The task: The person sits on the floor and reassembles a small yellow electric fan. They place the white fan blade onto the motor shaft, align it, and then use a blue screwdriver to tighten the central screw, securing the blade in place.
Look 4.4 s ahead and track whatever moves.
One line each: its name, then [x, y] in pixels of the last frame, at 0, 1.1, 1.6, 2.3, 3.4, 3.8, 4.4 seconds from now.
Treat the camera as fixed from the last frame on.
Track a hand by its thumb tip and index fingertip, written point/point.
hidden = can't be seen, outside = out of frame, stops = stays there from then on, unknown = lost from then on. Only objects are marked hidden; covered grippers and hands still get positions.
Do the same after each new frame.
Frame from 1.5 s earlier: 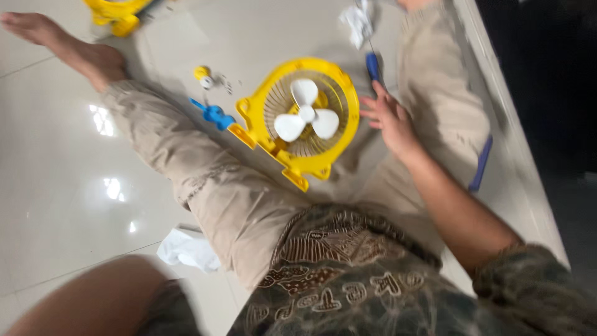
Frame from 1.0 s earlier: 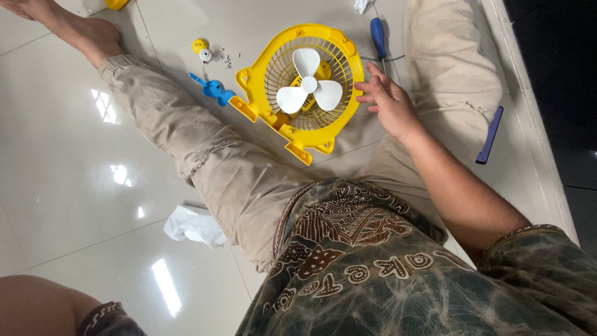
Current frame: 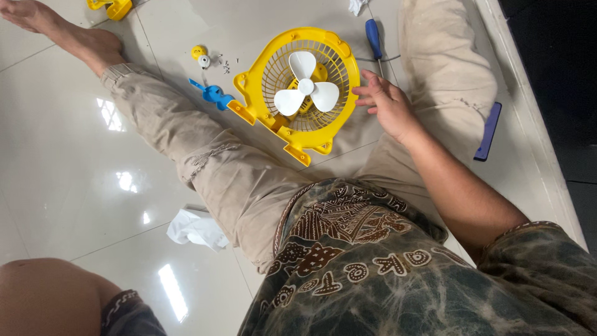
yellow fan housing with white blade: [302, 92] [306, 117] [309, 126] [306, 117] [313, 132] [347, 130] [308, 73]
left hand: [211, 83]/[196, 65] [264, 136]/[270, 131] [261, 130]/[264, 132] [281, 133]/[262, 116] [312, 148]/[306, 119] [346, 144]/[335, 115] [312, 88]/[300, 60]
right hand: [373, 78]/[362, 71] [361, 99]/[359, 95] [379, 118]/[376, 118] [355, 48]/[353, 46] [366, 140]/[368, 140] [404, 127]/[402, 127] [364, 55]/[369, 61]

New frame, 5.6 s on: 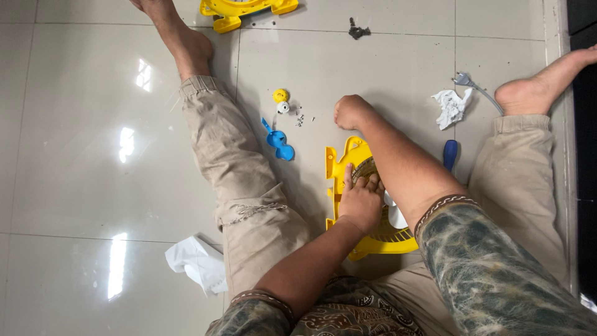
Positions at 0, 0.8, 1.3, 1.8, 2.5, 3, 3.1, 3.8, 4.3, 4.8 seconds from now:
yellow fan housing with white blade: [378, 198] [389, 192] [384, 188] [384, 185] [385, 182] [387, 180] [383, 179] [394, 180] [405, 183] [399, 179]
small metal screw: hidden hidden hidden [455, 174] [452, 173] [450, 174] [449, 171] hidden hidden [432, 152]
left hand: [375, 200]/[381, 177] [377, 197]/[384, 173] [379, 199]/[378, 171] [382, 198]/[373, 171] [393, 199]/[368, 158] [348, 154]/[343, 145] [339, 158]/[334, 154] [353, 172]/[336, 163] [361, 183]/[362, 180] [392, 193]/[383, 172]
right hand: [345, 123]/[340, 122] [416, 125]/[412, 121] [468, 155]/[464, 147] [456, 183]/[456, 180] [455, 179]/[455, 176] [452, 176]/[456, 177] [450, 175]/[456, 176] [586, 291]/[584, 291] outside [435, 154]/[434, 149]

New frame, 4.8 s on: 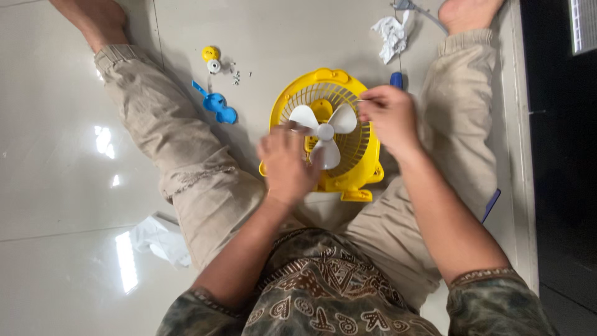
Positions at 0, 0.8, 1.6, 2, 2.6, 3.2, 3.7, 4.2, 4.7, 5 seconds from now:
yellow fan housing with white blade: [324, 134] [328, 128] [329, 131] [331, 130] [332, 129] [332, 129] [331, 130] [322, 124] [321, 125] [319, 118]
small metal screw: [360, 100] hidden hidden hidden hidden hidden hidden [377, 125] [371, 127] [370, 121]
left hand: [318, 151]/[305, 129] [299, 99]/[311, 84] [299, 101]/[310, 86] [300, 101]/[310, 87] [300, 100]/[310, 85] [299, 100]/[310, 84] [297, 101]/[307, 84] [292, 114]/[300, 96] [302, 101]/[309, 86] [291, 117]/[298, 105]
right hand: [363, 101]/[362, 96] [333, 99]/[333, 97] [335, 99]/[335, 97] [334, 99]/[338, 100] [335, 96]/[339, 98] [333, 99]/[334, 100] [333, 102]/[333, 99] [377, 122]/[381, 119] [371, 128]/[374, 126] [372, 123]/[375, 121]

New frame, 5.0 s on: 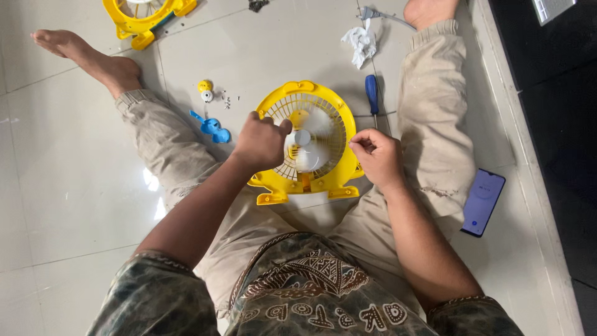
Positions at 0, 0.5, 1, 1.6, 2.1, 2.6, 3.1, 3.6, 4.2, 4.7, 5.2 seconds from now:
blue screwdriver: [372, 100] [372, 100] [372, 100] [372, 100] [372, 100] [372, 100] [372, 100] [372, 100] [388, 99] [355, 86] [324, 99]
left hand: [275, 143]/[281, 132] [306, 162]/[309, 137] [311, 176]/[312, 149] [311, 180]/[312, 149] [311, 183]/[313, 150] [312, 184]/[313, 150] [312, 184]/[313, 149] [308, 183]/[312, 150] [307, 183]/[312, 151] [309, 181]/[315, 149] [313, 180]/[317, 147]
right hand: [352, 143]/[354, 141] [353, 140]/[354, 136] [310, 115]/[309, 116] [313, 117]/[311, 116] [319, 118]/[316, 117] [314, 116]/[317, 117] [315, 114]/[320, 115] [322, 100]/[326, 97] [387, 101]/[407, 78] [364, 82]/[380, 61] [328, 98]/[336, 82]

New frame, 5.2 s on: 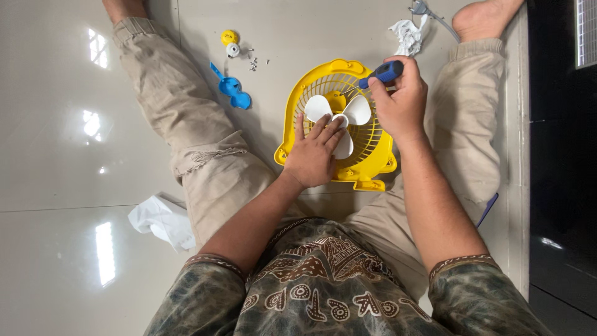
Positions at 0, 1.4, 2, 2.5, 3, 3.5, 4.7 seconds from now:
blue screwdriver: [373, 79] [365, 82] [357, 83] [351, 79] stops
right hand: [372, 79]/[385, 64] [364, 82]/[377, 66] [356, 88]/[366, 73] [355, 84]/[352, 74] [351, 83]/[355, 69] [349, 75]/[355, 62] [353, 68]/[373, 51]

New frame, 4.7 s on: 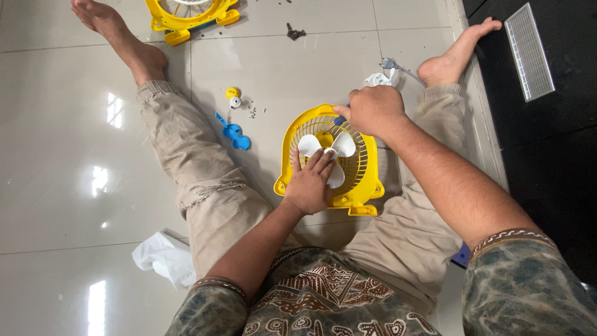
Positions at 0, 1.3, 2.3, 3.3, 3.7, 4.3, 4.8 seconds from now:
right hand: [342, 114]/[358, 100] [335, 117]/[352, 103] [343, 114]/[356, 103] [332, 117]/[333, 104] [334, 112]/[344, 98] stops

